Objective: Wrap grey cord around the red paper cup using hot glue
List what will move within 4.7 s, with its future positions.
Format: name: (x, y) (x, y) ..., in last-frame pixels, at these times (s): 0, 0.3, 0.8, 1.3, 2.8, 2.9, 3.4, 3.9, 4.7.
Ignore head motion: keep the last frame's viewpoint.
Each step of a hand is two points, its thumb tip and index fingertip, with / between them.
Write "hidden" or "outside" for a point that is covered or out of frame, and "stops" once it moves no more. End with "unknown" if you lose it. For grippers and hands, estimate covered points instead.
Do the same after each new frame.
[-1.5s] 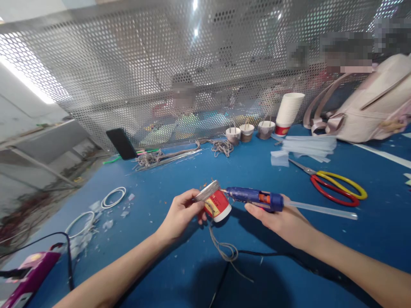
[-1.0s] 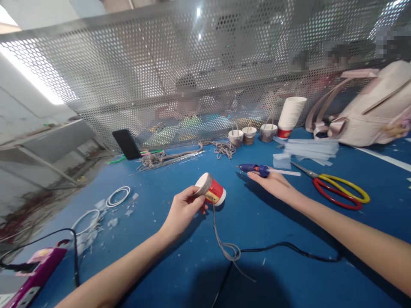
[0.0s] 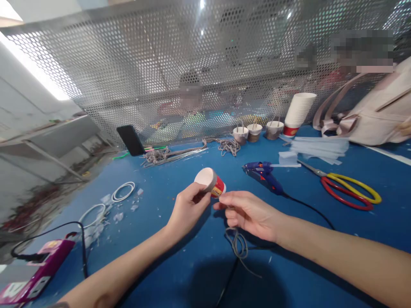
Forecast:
red paper cup: (211, 183) (218, 197) (221, 204) (221, 205) (221, 206) (221, 207) (220, 209) stops
grey cord: (238, 242) (247, 230) (248, 228) stops
left hand: (210, 195)/(212, 196) (213, 201)/(218, 199) (218, 203)/(218, 206) (215, 202)/(212, 210) (216, 202)/(210, 213) (215, 200)/(210, 213) (216, 201)/(208, 212) (219, 202)/(212, 212) (215, 203)/(218, 205)
right hand: (217, 200)/(220, 202) (223, 198)/(223, 203) (226, 196)/(227, 201) (227, 198)/(228, 202) (227, 198)/(230, 202) (227, 198)/(230, 202) (227, 197)/(229, 201) (228, 196)/(221, 194) (225, 197)/(221, 198)

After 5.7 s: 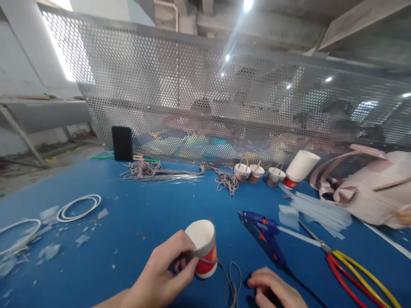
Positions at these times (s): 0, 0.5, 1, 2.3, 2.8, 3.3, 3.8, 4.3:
red paper cup: (204, 248) (205, 255) (205, 253) (211, 256) (213, 256) (213, 261) (214, 265) (216, 267)
blue hot glue gun: (262, 228) (262, 228) (262, 228) outside outside outside outside outside
grey cord: (232, 281) (228, 291) (232, 296) outside outside outside outside outside
left hand: (193, 256)/(194, 265) (197, 272)/(202, 273) (197, 265)/(200, 267) (202, 272)/(202, 271) (204, 272)/(203, 274) stops

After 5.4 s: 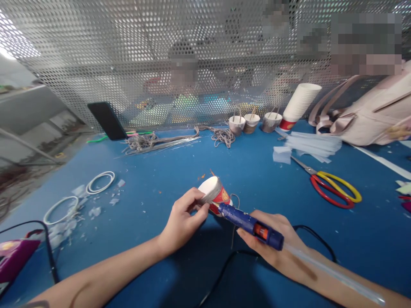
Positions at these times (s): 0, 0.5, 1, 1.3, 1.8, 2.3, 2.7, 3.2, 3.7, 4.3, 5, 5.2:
red paper cup: (215, 195) (216, 200) (216, 201) (216, 201) (211, 194) (213, 193) (213, 206) (218, 216) (219, 221) (217, 218) (217, 214) (216, 213)
blue hot glue gun: (252, 226) (262, 210) (263, 206) (264, 204) (260, 169) (263, 174) stops
grey cord: (235, 203) (234, 219) (236, 217) (238, 217) (236, 213) (237, 214) (234, 234) stops
left hand: (207, 205)/(208, 206) (204, 204)/(206, 206) (204, 203)/(206, 208) (203, 204)/(205, 208) (199, 200)/(202, 202) (202, 199)/(205, 199) (204, 204)/(209, 202) (208, 211)/(215, 207) (211, 214)/(216, 214) (208, 214)/(205, 220) stops
right hand: (241, 232)/(253, 240) (252, 216)/(256, 226) (252, 215)/(252, 219) (252, 211)/(256, 222) (253, 172)/(254, 178) (256, 213)/(258, 216) (226, 202)/(227, 211) (230, 211)/(226, 212) (227, 206)/(230, 217) stops

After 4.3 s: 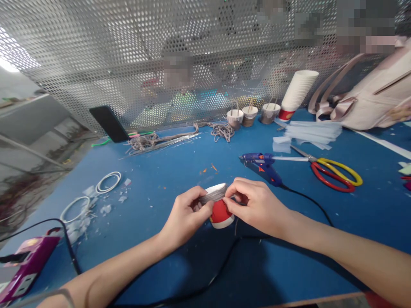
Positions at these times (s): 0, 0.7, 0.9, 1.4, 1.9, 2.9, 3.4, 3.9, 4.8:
red paper cup: (219, 207) (218, 203) (218, 203) (218, 202) (218, 206) (212, 187) (212, 187) (212, 189) (214, 192)
grey cord: (236, 223) (236, 223) (236, 222) (239, 215) (240, 216) (237, 216) (234, 214) (235, 216) (238, 220)
left hand: (210, 204)/(207, 209) (210, 204)/(207, 210) (210, 203)/(205, 211) (211, 203)/(205, 212) (210, 204)/(205, 214) (212, 199)/(215, 200) (209, 195)/(207, 202) (212, 199)/(208, 207) (212, 200)/(215, 203)
right hand: (229, 199)/(231, 205) (228, 198)/(232, 204) (228, 198)/(232, 204) (228, 197)/(231, 202) (229, 200)/(220, 188) (222, 194)/(219, 192) (222, 193)/(226, 198) stops

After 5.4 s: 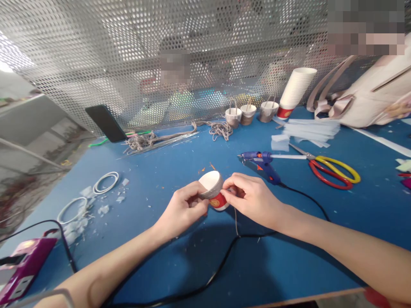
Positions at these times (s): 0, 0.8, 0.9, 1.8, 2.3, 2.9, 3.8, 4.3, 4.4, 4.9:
red paper cup: (214, 190) (207, 179) (207, 177) (209, 178) (209, 178) (209, 179) (212, 182) (212, 183) (212, 184) (214, 186)
blue hot glue gun: (259, 161) (259, 161) (259, 161) (255, 173) (247, 191) (246, 198) (251, 192) (254, 189) (254, 192) (257, 182)
grey cord: (236, 218) (210, 219) stops
left hand: (208, 202)/(213, 205) (207, 191)/(208, 191) (206, 192)/(208, 189) (208, 187)/(208, 187) (210, 189)/(212, 188) (210, 189)/(211, 189) (209, 190)/(210, 190) (208, 191)/(209, 190) stops
right hand: (225, 191)/(227, 198) (240, 254)/(240, 257) unknown

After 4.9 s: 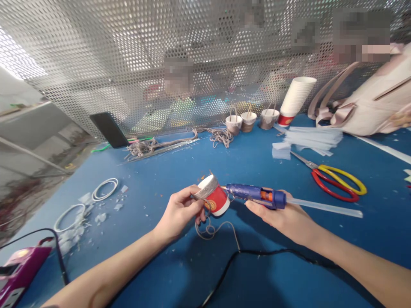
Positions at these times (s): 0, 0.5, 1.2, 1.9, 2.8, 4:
red paper cup: (213, 196) (213, 196) (213, 194) (213, 197) (209, 190) (196, 191)
blue hot glue gun: (257, 195) (257, 194) (253, 210) (258, 196) (258, 168) (259, 175)
left hand: (206, 201)/(206, 202) (205, 202)/(205, 202) (207, 202)/(209, 202) (205, 203)/(206, 204) (204, 198)/(205, 197) (199, 207)/(206, 203)
right hand: (247, 203)/(252, 212) (248, 202)/(251, 212) (242, 218)/(257, 225) (248, 205)/(257, 219) (252, 173)/(253, 176) (212, 205)/(215, 208)

